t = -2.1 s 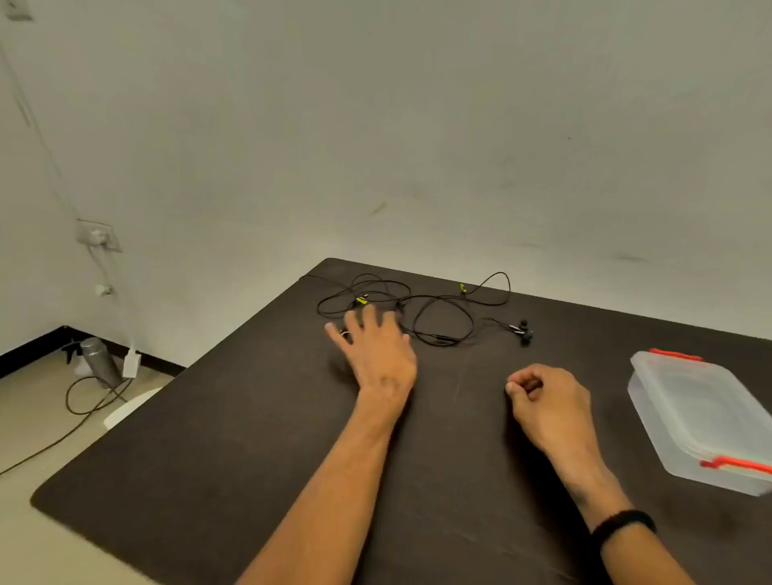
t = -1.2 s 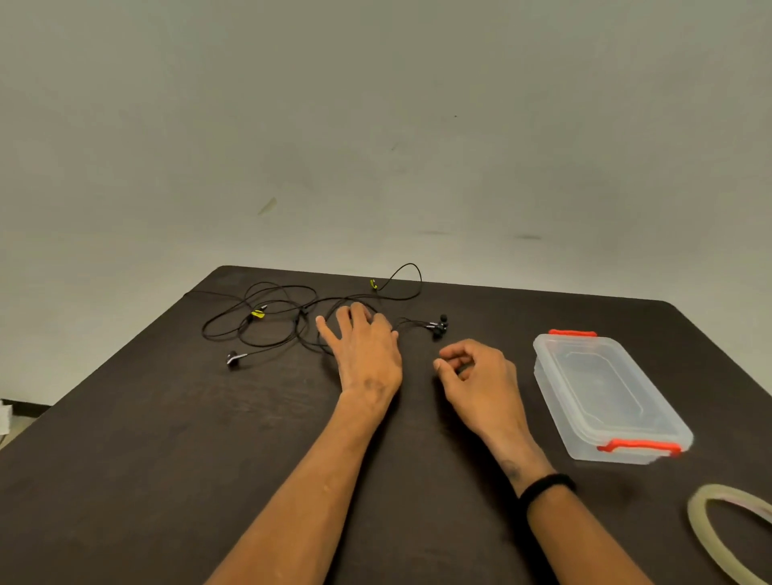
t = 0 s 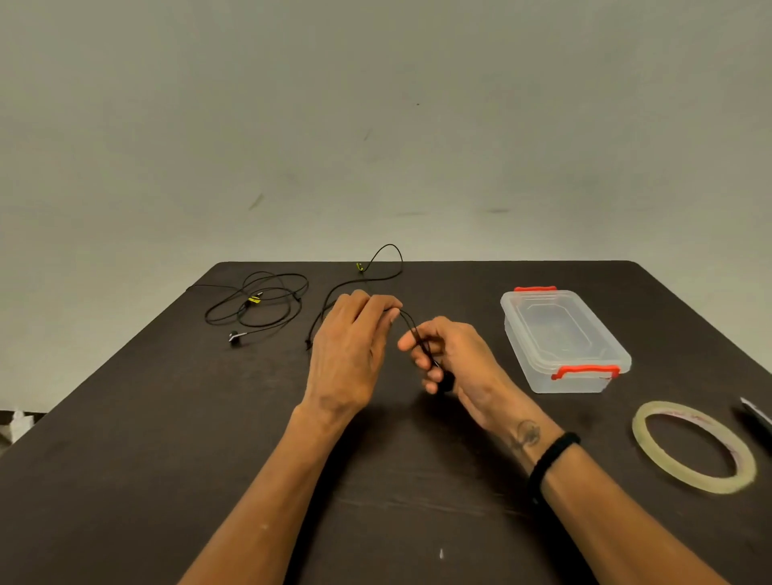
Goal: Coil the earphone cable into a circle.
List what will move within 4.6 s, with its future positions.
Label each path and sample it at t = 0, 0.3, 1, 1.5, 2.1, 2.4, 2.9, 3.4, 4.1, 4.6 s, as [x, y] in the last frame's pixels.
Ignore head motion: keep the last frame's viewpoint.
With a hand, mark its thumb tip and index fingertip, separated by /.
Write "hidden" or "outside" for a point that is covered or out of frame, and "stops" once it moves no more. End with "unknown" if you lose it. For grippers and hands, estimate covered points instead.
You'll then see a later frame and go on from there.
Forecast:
black wired earphones with yellow tag: [374, 302] [385, 301] [403, 307] [402, 313] [408, 309] [409, 312] [403, 311] [402, 318] [400, 322] [388, 314]
left hand: [389, 313]/[391, 306] [398, 315]/[401, 310] [390, 310]/[391, 309] [405, 314]/[402, 312] [393, 306]/[390, 312] [405, 316]/[406, 319] [380, 317]/[378, 324] [388, 322]/[382, 334] [389, 324]/[379, 340] [351, 317]/[338, 333]
right hand: [422, 331]/[400, 351] [415, 326]/[402, 348] [451, 308]/[447, 333] [418, 321]/[408, 314] [432, 322]/[438, 282] [421, 320]/[422, 308] [443, 320]/[445, 302] [425, 321]/[424, 313] [417, 327]/[414, 318] [430, 328]/[436, 303]

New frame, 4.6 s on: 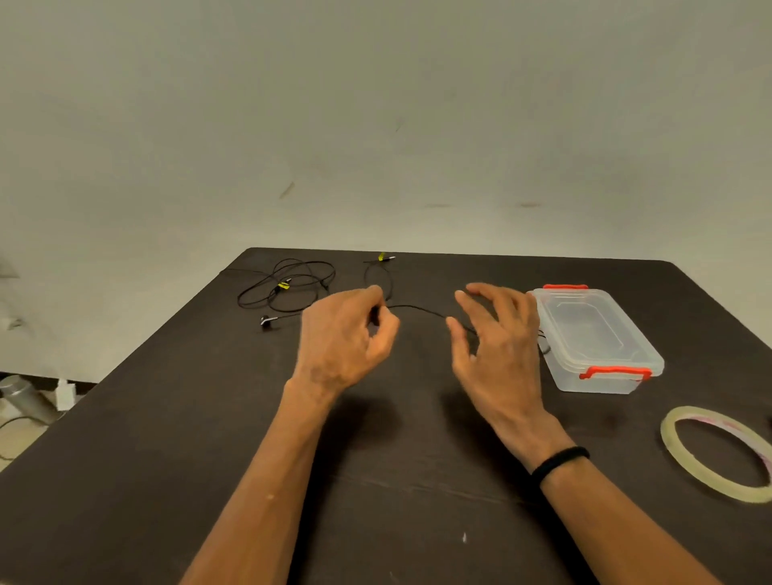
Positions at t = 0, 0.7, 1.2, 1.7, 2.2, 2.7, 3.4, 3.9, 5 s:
black wired earphones with yellow tag: [416, 308] [429, 323] [425, 323] [437, 314] [429, 328] [446, 325] [469, 325] [489, 340] [498, 341]
left hand: [381, 309]/[368, 324] [394, 330]/[386, 344] [421, 333]/[410, 348] [390, 317]/[386, 334] [421, 331]/[415, 343] [399, 322]/[394, 335] [381, 312]/[378, 328] [412, 327]/[403, 341] [411, 334]/[400, 346]
right hand: [457, 323]/[464, 299] [467, 325]/[469, 320] [433, 336]/[431, 328] [484, 321]/[481, 317] [439, 334]/[433, 327] [470, 331]/[472, 305] [508, 305]/[506, 293] [435, 335]/[428, 320] [430, 342]/[421, 330]

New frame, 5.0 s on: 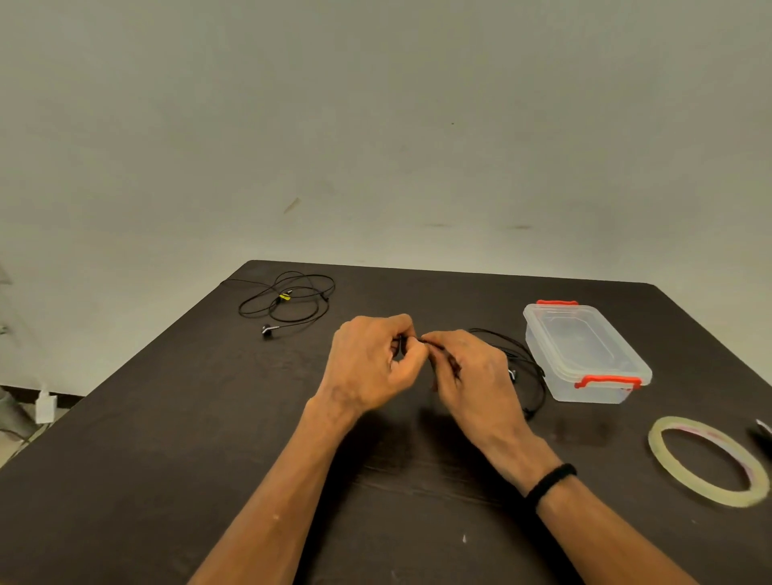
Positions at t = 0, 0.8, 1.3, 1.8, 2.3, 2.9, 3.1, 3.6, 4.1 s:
black wired earphones with yellow tag: [497, 347] [486, 345] [482, 342] [472, 351] [457, 382] [457, 359] [444, 358] [430, 368] [391, 344]
left hand: [414, 339]/[404, 351] [387, 315]/[401, 315] [382, 306]/[380, 313] [419, 318]/[420, 327] [450, 342]/[461, 355] [429, 331]/[402, 356] [428, 310]/[394, 340] [429, 303]/[393, 330] [384, 268]/[336, 306]
right hand: [431, 348]/[423, 337] [421, 339]/[417, 335] [415, 337]/[412, 339] [431, 377]/[421, 365] [462, 295]/[450, 315] [509, 300]/[493, 304] [490, 306]/[464, 320] [433, 321]/[420, 350] [397, 324]/[410, 366]

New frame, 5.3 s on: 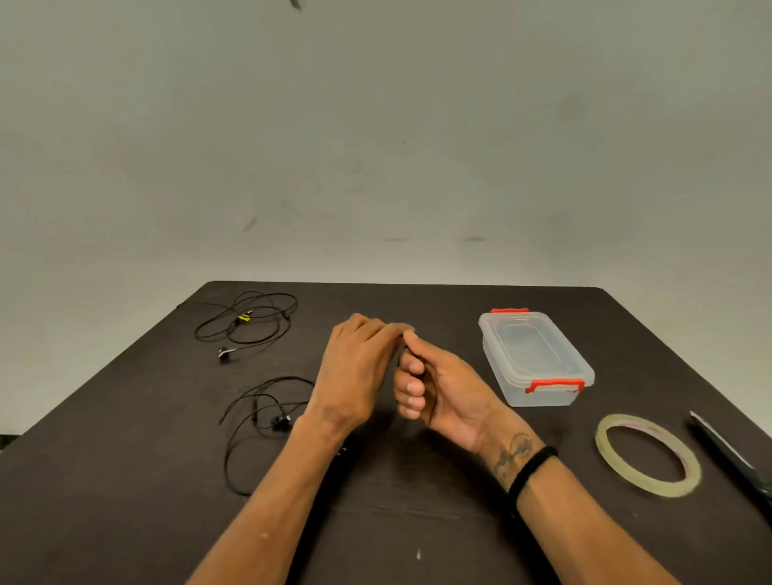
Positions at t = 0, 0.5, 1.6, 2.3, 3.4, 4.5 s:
black wired earphones with yellow tag: [289, 416] [311, 408] [292, 412] [333, 392] [376, 392] [432, 358]
left hand: [392, 348]/[407, 331] [406, 362]/[418, 373] [391, 324]/[376, 347] [415, 369]/[412, 394] [378, 309]/[352, 348] [415, 338]/[388, 382]
right hand: [404, 333]/[417, 371] [440, 306]/[422, 322] [393, 345]/[388, 403] [516, 288]/[435, 322] [415, 318]/[365, 418] [533, 290]/[428, 297]

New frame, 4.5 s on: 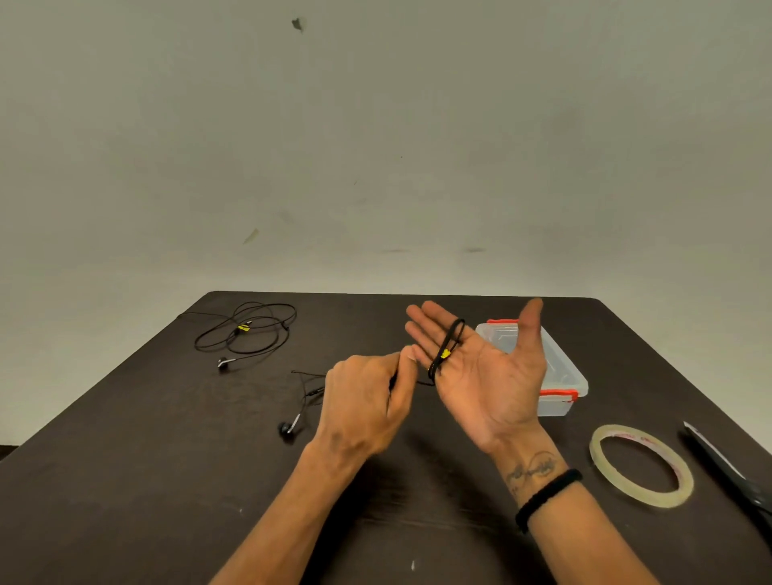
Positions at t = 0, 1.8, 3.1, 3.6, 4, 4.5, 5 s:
black wired earphones with yellow tag: [428, 368] [450, 367] [379, 399] [425, 356] [421, 371] stops
left hand: [411, 347]/[385, 391] [442, 387]/[443, 441] [396, 304]/[356, 355] [404, 345]/[401, 406] [396, 350]/[423, 353] [406, 367]/[423, 357] [420, 367]/[405, 407]
right hand: [526, 301]/[424, 307] [555, 284]/[416, 305] [373, 363]/[375, 428] [437, 323]/[451, 368] [437, 336]/[462, 376] [437, 339]/[467, 377] [442, 340]/[468, 378]

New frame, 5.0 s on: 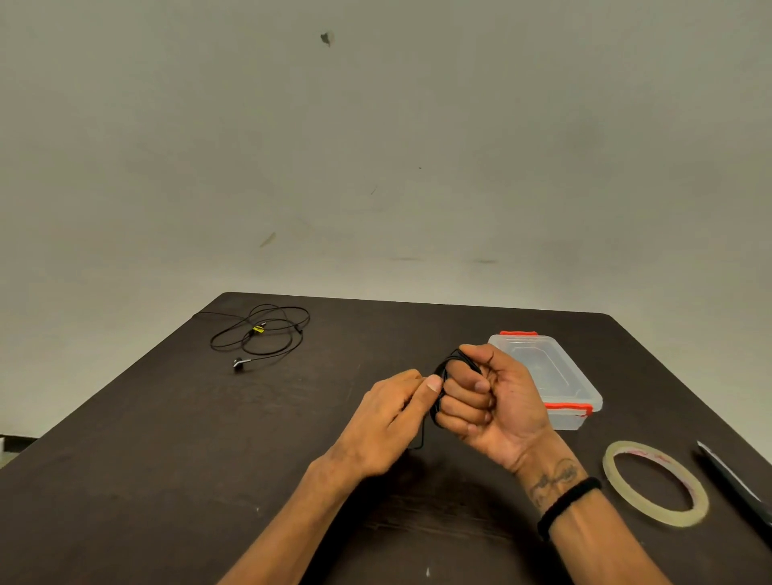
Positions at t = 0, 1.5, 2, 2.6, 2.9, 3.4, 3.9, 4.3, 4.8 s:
black wired earphones with yellow tag: [444, 381] [444, 375] [432, 382] [407, 374] [411, 374] [431, 365] [433, 371] [422, 377] [401, 374]
left hand: [438, 375]/[422, 413] [425, 356]/[426, 393] [418, 357]/[436, 388] [383, 342]/[386, 375] [385, 346]/[411, 366] [397, 364]/[407, 374] [400, 386]/[405, 386] [395, 366]/[399, 349] [396, 383]/[399, 366]
right hand: [459, 349]/[485, 388] [454, 329]/[455, 386] [458, 334]/[428, 377] [414, 367]/[419, 345] [426, 360]/[428, 340] [448, 353]/[451, 340] [453, 358]/[456, 351] [442, 361]/[445, 353] [416, 374]/[415, 358]

